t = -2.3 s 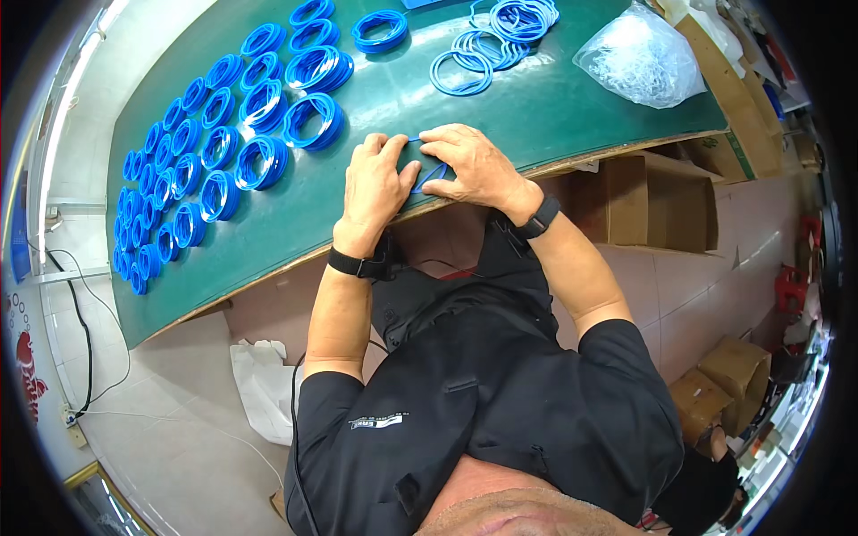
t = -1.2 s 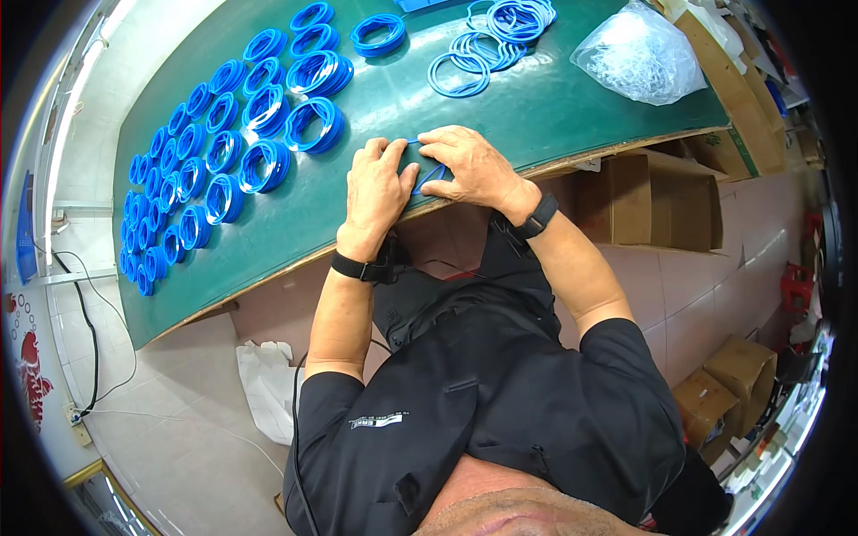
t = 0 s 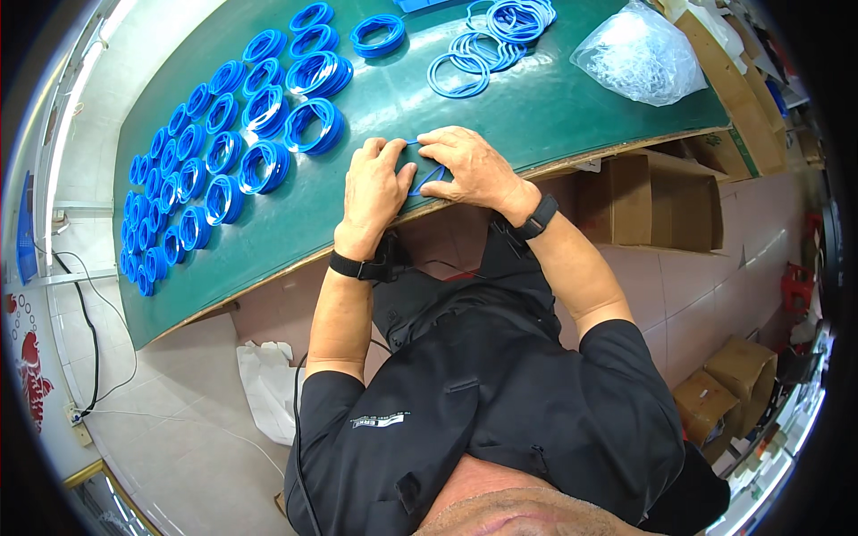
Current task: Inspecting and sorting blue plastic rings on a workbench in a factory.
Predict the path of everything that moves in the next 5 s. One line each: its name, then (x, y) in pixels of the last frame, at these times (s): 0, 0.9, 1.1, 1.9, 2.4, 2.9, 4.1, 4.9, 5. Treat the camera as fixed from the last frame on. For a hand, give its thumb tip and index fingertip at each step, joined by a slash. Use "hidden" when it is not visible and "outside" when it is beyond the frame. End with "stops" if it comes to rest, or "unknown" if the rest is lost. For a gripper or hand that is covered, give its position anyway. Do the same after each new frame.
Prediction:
left hand: (410, 167)/(402, 143) (403, 162)/(402, 145) (404, 163)/(402, 148) (419, 192)/(399, 161) (430, 194)/(400, 159) (431, 195)/(402, 159) (432, 191)/(394, 149) (430, 196)/(396, 156) (428, 192)/(395, 156)

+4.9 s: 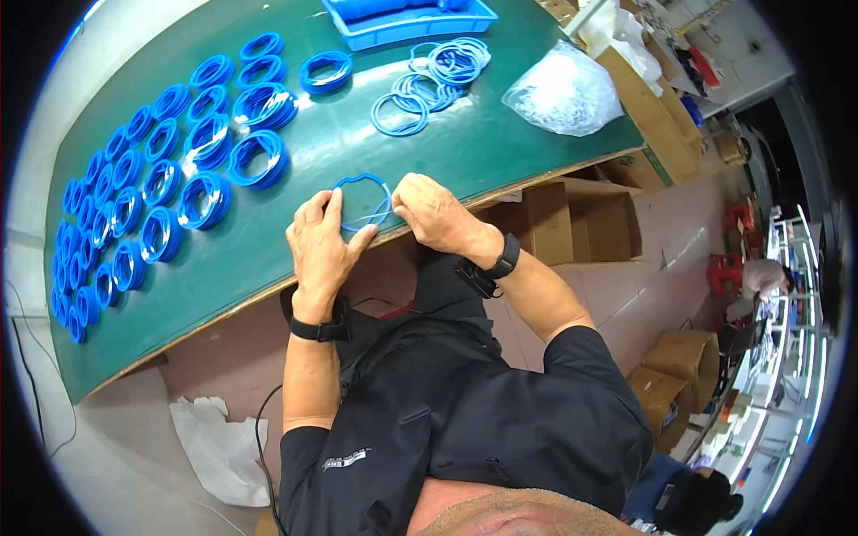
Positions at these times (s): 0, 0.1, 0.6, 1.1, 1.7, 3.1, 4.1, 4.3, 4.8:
thin clear plastic strip: (377, 214) (392, 211) (419, 200) (427, 196) (465, 198) hidden hidden hidden hidden
left hand: (371, 230)/(338, 191) (368, 227)/(336, 192) (366, 226)/(337, 192) (364, 222)/(340, 192) (368, 219)/(344, 189) (359, 221)/(338, 192) (283, 297)/(276, 291) (280, 317)/(273, 312) (333, 332)/(324, 333)
right hand: (397, 209)/(401, 206) (409, 207)/(412, 205) (451, 206)/(455, 204) (468, 196)/(472, 197) (503, 205)/(508, 205) (583, 102)/(581, 92) (405, 285)/(402, 267) (403, 290)/(400, 271) (401, 292)/(397, 273)

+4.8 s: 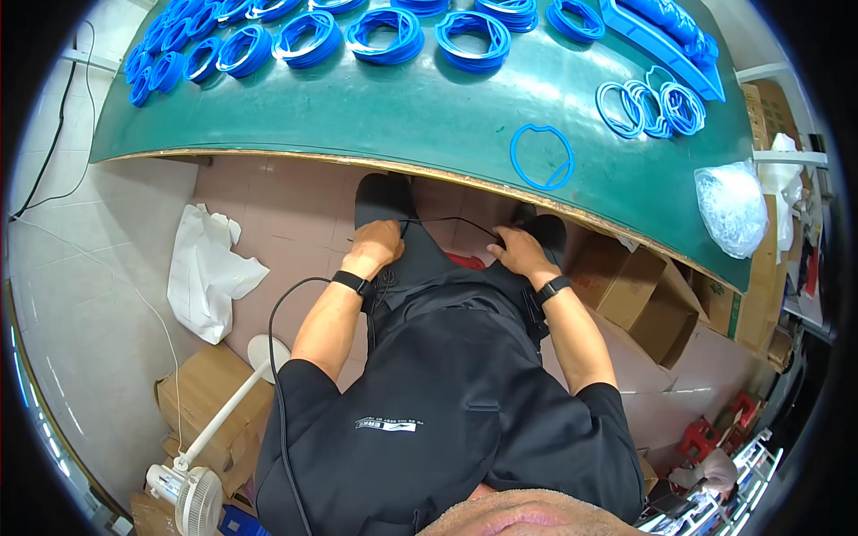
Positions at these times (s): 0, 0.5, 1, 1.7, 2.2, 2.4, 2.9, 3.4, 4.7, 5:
blue plastic ring: (542, 157) (542, 157) (542, 157) (542, 157) (525, 160) (520, 163) (513, 135) (563, 48) (572, 14) (572, 14)
left hand: (402, 241)/(392, 235) (352, 225)/(343, 226) (292, 274)/(287, 281) (424, 201)/(419, 186) (510, 197)/(519, 179) (504, 195)/(506, 186) (500, 171)/(499, 162) (551, 75)/(549, 64) (593, 124)/(607, 113) (579, 136)/(594, 126)
right hand: (489, 248)/(494, 229) (487, 237)/(493, 217) (488, 227)/(495, 205) (529, 226)/(534, 199) (540, 207)/(550, 180) (536, 205)/(546, 179) (559, 180)/(568, 163) (567, 174)/(577, 161) (558, 171)/(572, 167) (559, 170)/(572, 162)

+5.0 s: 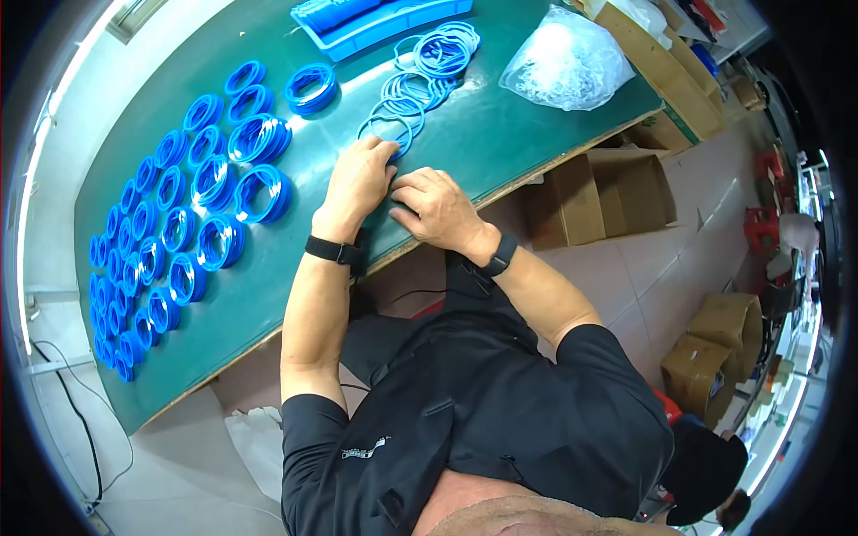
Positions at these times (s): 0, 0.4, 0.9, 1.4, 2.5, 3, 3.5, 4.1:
blue plastic ring: (385, 137) (377, 163) (366, 215) (359, 220) stops
left hand: (392, 170)/(395, 150) (384, 196)/(386, 177) (378, 242)/(370, 220) (355, 218)/(342, 197) stops
right hand: (395, 213)/(397, 199) (401, 210)/(401, 195) (397, 214)/(393, 195) (384, 233)/(380, 207) (382, 239)/(379, 208) unknown

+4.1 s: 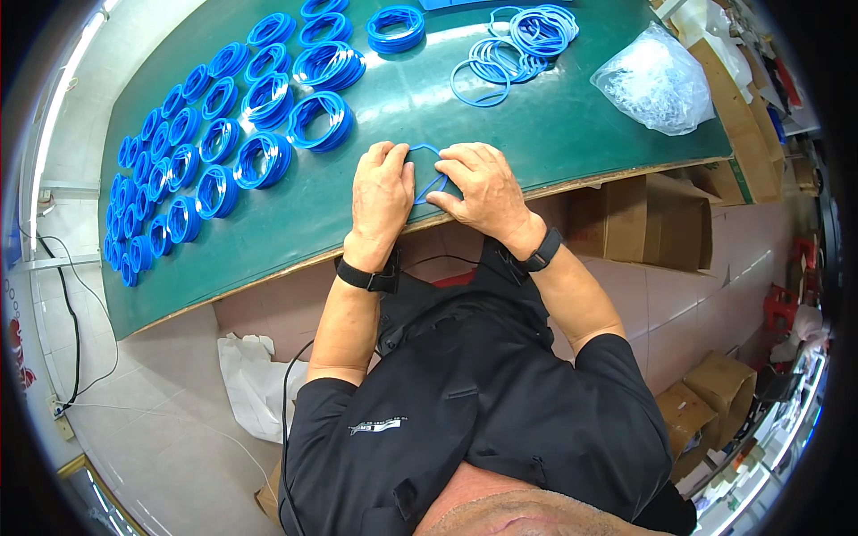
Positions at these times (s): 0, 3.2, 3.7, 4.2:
left hand: (408, 167)/(405, 147) (404, 169)/(404, 150) (427, 212)/(402, 168) (436, 212)/(404, 166)
right hand: (434, 198)/(440, 167) (433, 199)/(440, 168) (434, 180)/(433, 160) (415, 169)/(410, 157)

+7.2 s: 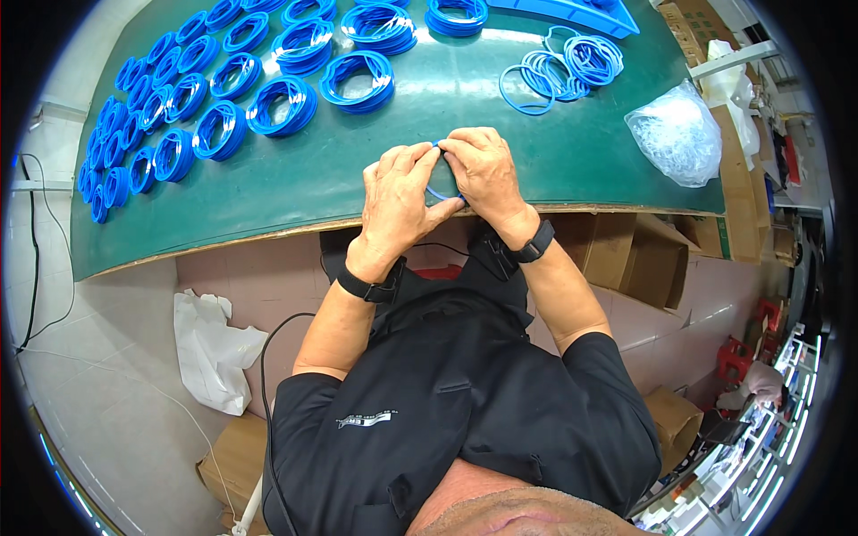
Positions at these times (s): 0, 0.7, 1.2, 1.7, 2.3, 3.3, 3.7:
left hand: (453, 203)/(437, 150) (451, 204)/(437, 146) (452, 197)/(438, 142) (450, 197)/(435, 143) (449, 199)/(434, 143) (432, 144)/(428, 140) (431, 149)/(426, 144)
right hand: (447, 154)/(442, 145) (458, 167)/(459, 148) (454, 168)/(457, 149) unknown

